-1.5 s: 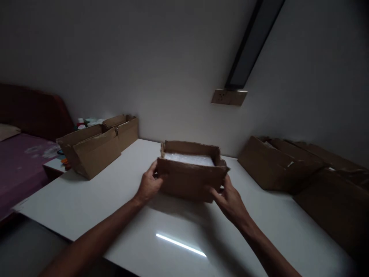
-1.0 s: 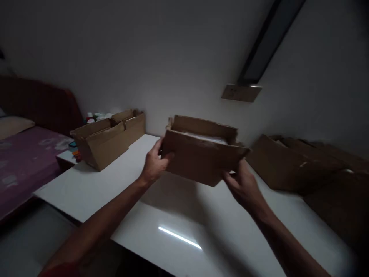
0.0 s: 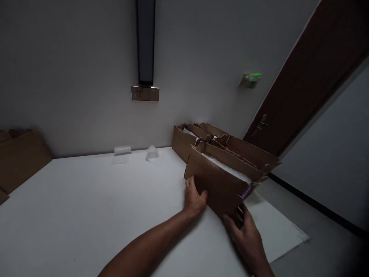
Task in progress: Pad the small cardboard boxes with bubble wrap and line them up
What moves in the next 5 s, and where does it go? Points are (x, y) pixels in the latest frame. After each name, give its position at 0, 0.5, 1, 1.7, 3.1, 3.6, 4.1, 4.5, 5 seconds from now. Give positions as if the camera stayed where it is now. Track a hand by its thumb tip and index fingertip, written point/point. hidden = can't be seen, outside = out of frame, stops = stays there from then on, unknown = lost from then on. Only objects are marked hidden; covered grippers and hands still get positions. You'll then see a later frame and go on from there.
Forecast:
cardboard box lined with bubble wrap: (222, 179) (208, 167) stops
cardboard box with red snack packets: (3, 196) (3, 196) (3, 196) (3, 196) (76, 222) (63, 217) (63, 213) (88, 189) (88, 185)
bubble wrap strip: (152, 153) (152, 153) (152, 153) (152, 153) (152, 153) (152, 153) (136, 169) (132, 211) (142, 211)
left hand: (204, 192)/(194, 176) (210, 207)/(207, 189) (109, 210)/(113, 196) (58, 204)/(61, 186) (41, 263)/(25, 232) (40, 255)/(15, 246) (39, 253)/(26, 243) (69, 220)/(59, 210) (78, 244)/(75, 222)
right hand: (227, 212)/(237, 198) (228, 209)/(227, 200) (185, 218)/(182, 208) (111, 160)/(119, 154) (126, 210)/(122, 206) (116, 169)/(114, 169) (144, 180)/(142, 178) (142, 228)/(134, 217) (150, 230)/(144, 233)

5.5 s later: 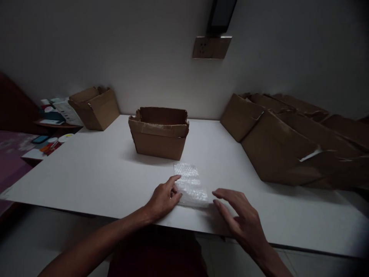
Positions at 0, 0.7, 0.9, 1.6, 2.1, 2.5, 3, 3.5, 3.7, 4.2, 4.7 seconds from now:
cardboard box with red snack packets: (160, 134) (160, 134) (160, 134) (160, 134) (164, 133) (159, 161) (154, 161) (150, 162) (144, 156) (165, 156) (189, 142)
bubble wrap strip: (190, 185) (184, 193) (182, 191) (181, 195) (196, 190) (179, 173) (162, 156) (155, 156) (162, 151) stops
left hand: (179, 195)/(182, 178) (174, 203)/(180, 191) (175, 199)/(179, 186) (173, 186)/(176, 175) (147, 133)/(152, 132) (141, 180)/(154, 177) (139, 188)/(154, 186) (139, 188)/(154, 185) (121, 188)/(120, 177) (143, 170)/(139, 157) (162, 159)/(160, 147)
right hand: (213, 202)/(206, 194) (201, 202)/(194, 195) (194, 205)/(186, 199) (190, 199)/(189, 192) (204, 189)/(201, 186) unknown

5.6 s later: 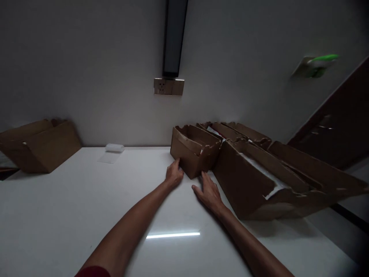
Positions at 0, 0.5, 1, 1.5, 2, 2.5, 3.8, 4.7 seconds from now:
cardboard box with white carton: (43, 145) (43, 145) (43, 145) (43, 145) (47, 143) (36, 222) (107, 208) (108, 184)
bubble wrap strip: (113, 151) (113, 151) (113, 151) (113, 151) (113, 151) (113, 151) hidden (166, 182)
left hand: (182, 171)/(181, 158) (183, 165)/(184, 155) (187, 200)/(189, 188) (73, 171)/(77, 160) (36, 140)/(36, 138) outside (41, 242)/(42, 233) (85, 219)/(83, 211)
right hand: (196, 185)/(200, 172) (195, 184)/(199, 171) (192, 179)/(195, 172) (153, 207)/(153, 192) (138, 210)/(136, 193) (136, 216)/(136, 197) unknown

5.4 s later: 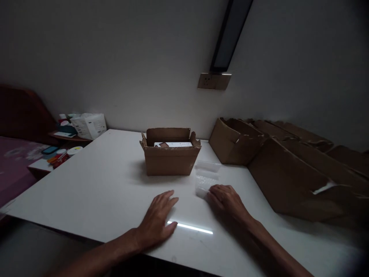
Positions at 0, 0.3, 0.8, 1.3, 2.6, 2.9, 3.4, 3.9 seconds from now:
bubble wrap strip: (207, 178) (206, 225) (207, 236) (209, 229) (211, 207) (209, 213) (211, 222) (208, 214)
left hand: (170, 220)/(178, 199) (189, 238)/(201, 235) (183, 249)/(190, 253) (186, 240)/(191, 240) (200, 242)/(207, 224) (195, 224)/(199, 216) (196, 235)/(206, 226) (194, 221)/(187, 200)
right hand: (207, 192)/(208, 198) (207, 235)/(207, 239) (213, 189)/(208, 177) (223, 213)/(214, 202) (219, 242)/(210, 232) (226, 246)/(222, 229) (222, 247)/(213, 233) (216, 229)/(211, 216)

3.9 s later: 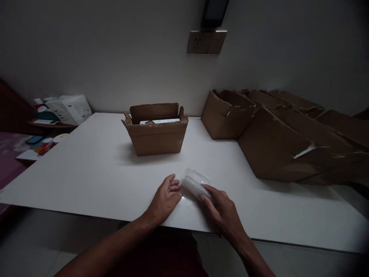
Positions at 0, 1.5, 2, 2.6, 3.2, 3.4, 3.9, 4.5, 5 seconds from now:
cardboard box with white carton: (156, 130) (157, 127) (157, 127) (155, 128) (163, 129) (164, 129) (152, 131) (256, 173) (260, 148)
bubble wrap strip: (195, 185) (144, 115) hidden hidden (141, 124) stops
left hand: (181, 191)/(176, 174) (135, 140)/(139, 134) (137, 141)/(139, 135) (139, 142)/(126, 125) (144, 143)/(138, 131) (146, 143)/(141, 134) (124, 151)/(122, 141) (204, 159)/(211, 146) (228, 167)/(227, 153)
right hand: (202, 196)/(198, 186) (143, 106)/(146, 111) unknown

